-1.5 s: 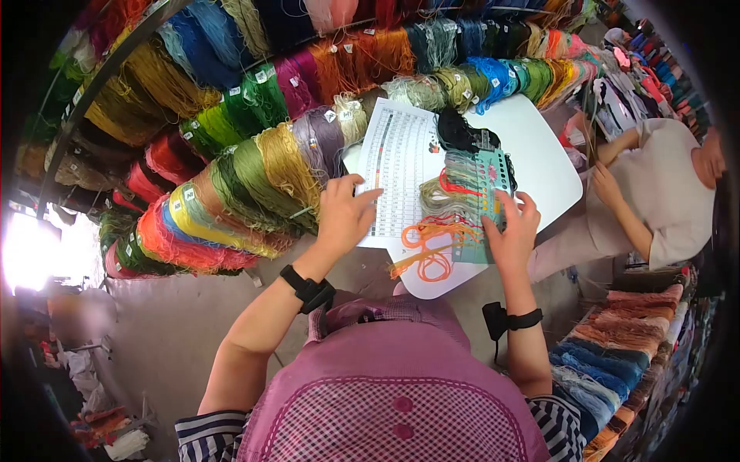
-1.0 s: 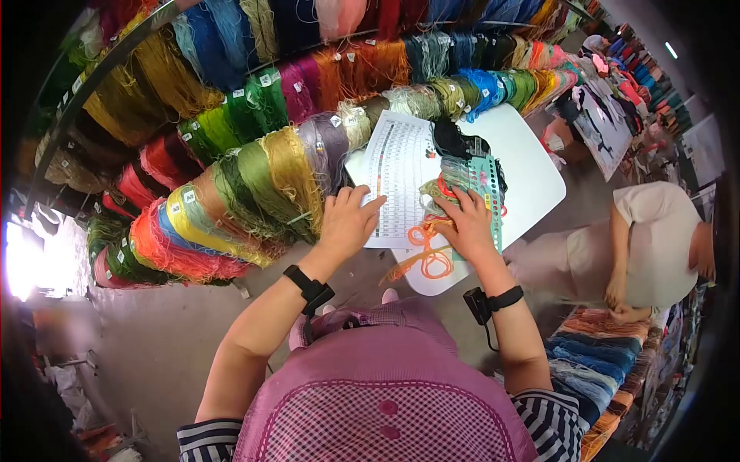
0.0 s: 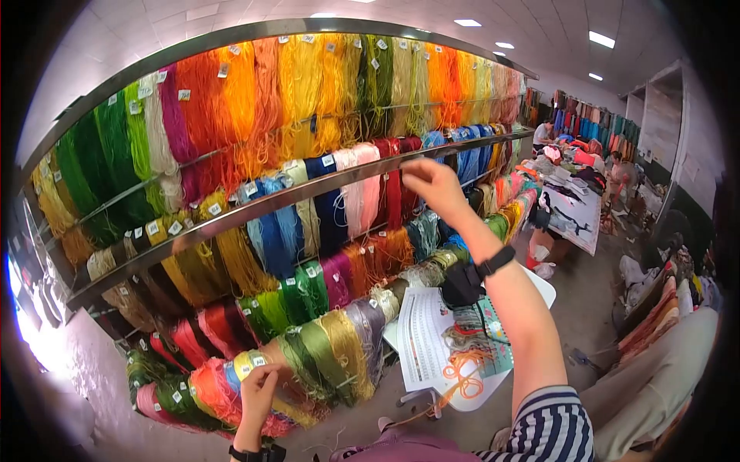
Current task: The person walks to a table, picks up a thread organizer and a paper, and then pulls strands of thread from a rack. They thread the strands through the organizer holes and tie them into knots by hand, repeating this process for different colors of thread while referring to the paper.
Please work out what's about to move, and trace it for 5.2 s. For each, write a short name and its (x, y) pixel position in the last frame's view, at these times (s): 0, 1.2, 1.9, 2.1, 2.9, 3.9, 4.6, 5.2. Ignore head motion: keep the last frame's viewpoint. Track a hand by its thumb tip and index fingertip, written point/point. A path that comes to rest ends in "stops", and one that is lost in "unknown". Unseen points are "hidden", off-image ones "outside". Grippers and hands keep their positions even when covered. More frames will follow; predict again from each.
beige thread strand: hidden hidden (400, 55) (392, 66) (354, 275) (309, 325) (327, 309) (345, 294)
beige thread strand: hidden hidden hidden hidden hidden (397, 60) (384, 147) (351, 198)
left hand: (275, 373)/(279, 368) (265, 361)/(269, 359) (267, 361)/(271, 358) (270, 361)/(275, 359) (322, 300)/(333, 315) (260, 335)/(266, 336) (294, 291)/(308, 285) (307, 344)/(303, 348)
right hand: (407, 180)/(405, 168) (405, 51)/(402, 50) (408, 61)/(401, 60) (385, 86)/(386, 87) (374, 223)/(370, 220) (405, 52)/(404, 52) (380, 243)/(384, 241) (382, 170)/(377, 170)

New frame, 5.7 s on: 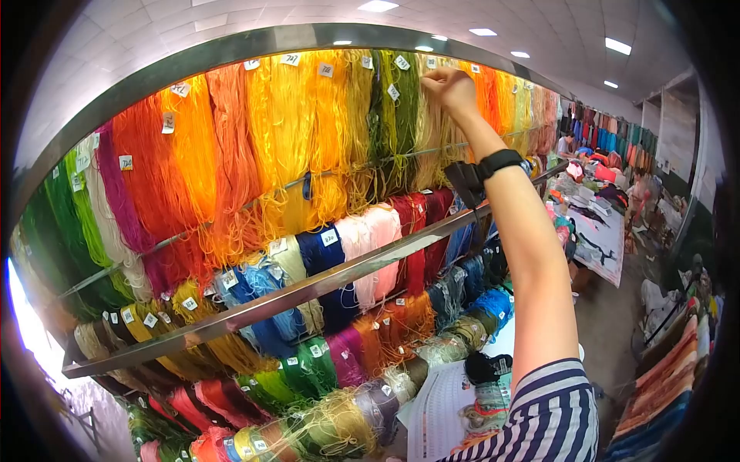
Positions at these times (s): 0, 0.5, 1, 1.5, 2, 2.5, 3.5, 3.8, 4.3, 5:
teal thread organizer card: (499, 393) (499, 393) (499, 393) (499, 393) (499, 393) (499, 393) (507, 406) (506, 408) stops
beige thread strand: hidden (422, 75) (425, 62) (514, 155) (626, 407) outside (484, 448) (490, 453) (485, 454) (464, 454)

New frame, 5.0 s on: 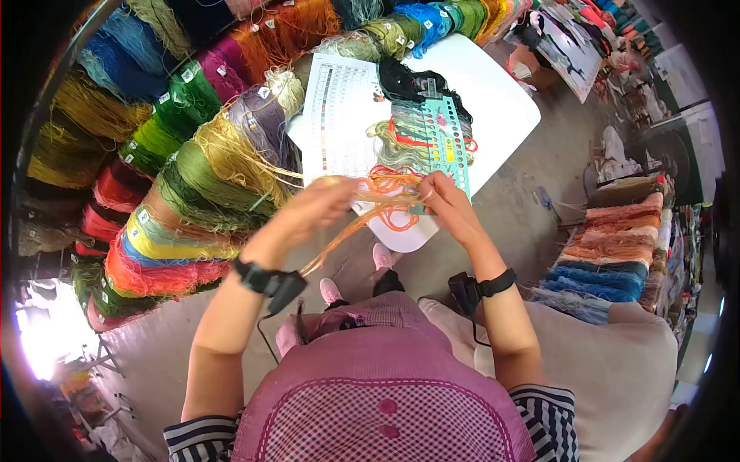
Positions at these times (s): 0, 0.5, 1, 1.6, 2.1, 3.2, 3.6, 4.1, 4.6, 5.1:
teal thread organizer card: (444, 150) (444, 150) (442, 157) (442, 157) (442, 157) (445, 153) (448, 153) (450, 146) (453, 144) (452, 126)
beige thread strand: hidden hidden (234, 306) hidden hidden hidden hidden hidden hidden (310, 245)
beige thread strand: hidden hidden (260, 212) (604, 282) (441, 248) (440, 207) (436, 205) (435, 201) (308, 203) hidden
beige thread strand: (385, 200) (268, 209) (319, 266) (319, 266) hidden hidden hidden hidden hidden hidden
left hand: (357, 182)/(354, 196) (124, 223)/(159, 213) (201, 233)/(227, 215) (226, 239)/(242, 262) (405, 213)/(415, 215) (427, 209)/(429, 211) (400, 192)/(406, 195) (438, 213)/(439, 210) (204, 185)/(207, 194) (292, 208)/(325, 190)
right hand: (420, 194)/(427, 190) (401, 212)/(404, 195) (318, 235)/(320, 230) (708, 282)/(706, 275) (463, 209)/(463, 208) (432, 215)/(439, 207) (431, 216)/(440, 204) (425, 205)/(443, 177) (429, 203)/(433, 183) (317, 265)/(317, 252)

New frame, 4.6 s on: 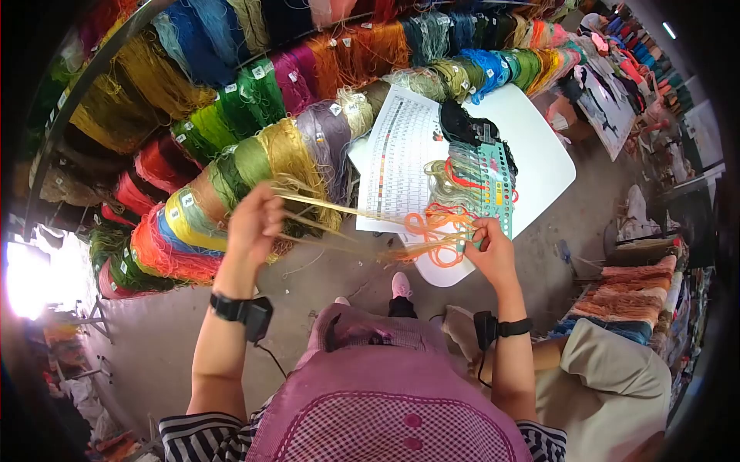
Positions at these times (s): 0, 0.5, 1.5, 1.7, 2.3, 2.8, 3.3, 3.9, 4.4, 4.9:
teal thread organizer card: (494, 191) (494, 173) (494, 173) (495, 152) (492, 147) (495, 147) (489, 146) stops
beige thread strand: hidden (366, 266) (507, 223) (502, 219) (523, 206) (533, 207) (516, 210) (526, 204) (522, 207) (531, 202)
left hand: (265, 186)/(267, 195) (359, 228)/(387, 218) (538, 195)/(540, 175) (544, 195)/(538, 191) (551, 182)/(550, 184) (558, 184)/(558, 187) (547, 191)/(542, 191) (550, 192)/(547, 189) (547, 186)/(544, 188) (559, 184)/(557, 181)
right hand: (470, 245)/(477, 227) (369, 286)/(373, 274) (572, 191)/(571, 191) (551, 184)/(553, 183) (557, 188)/(556, 178) (555, 187)/(552, 179) (555, 183)/(550, 178) stops

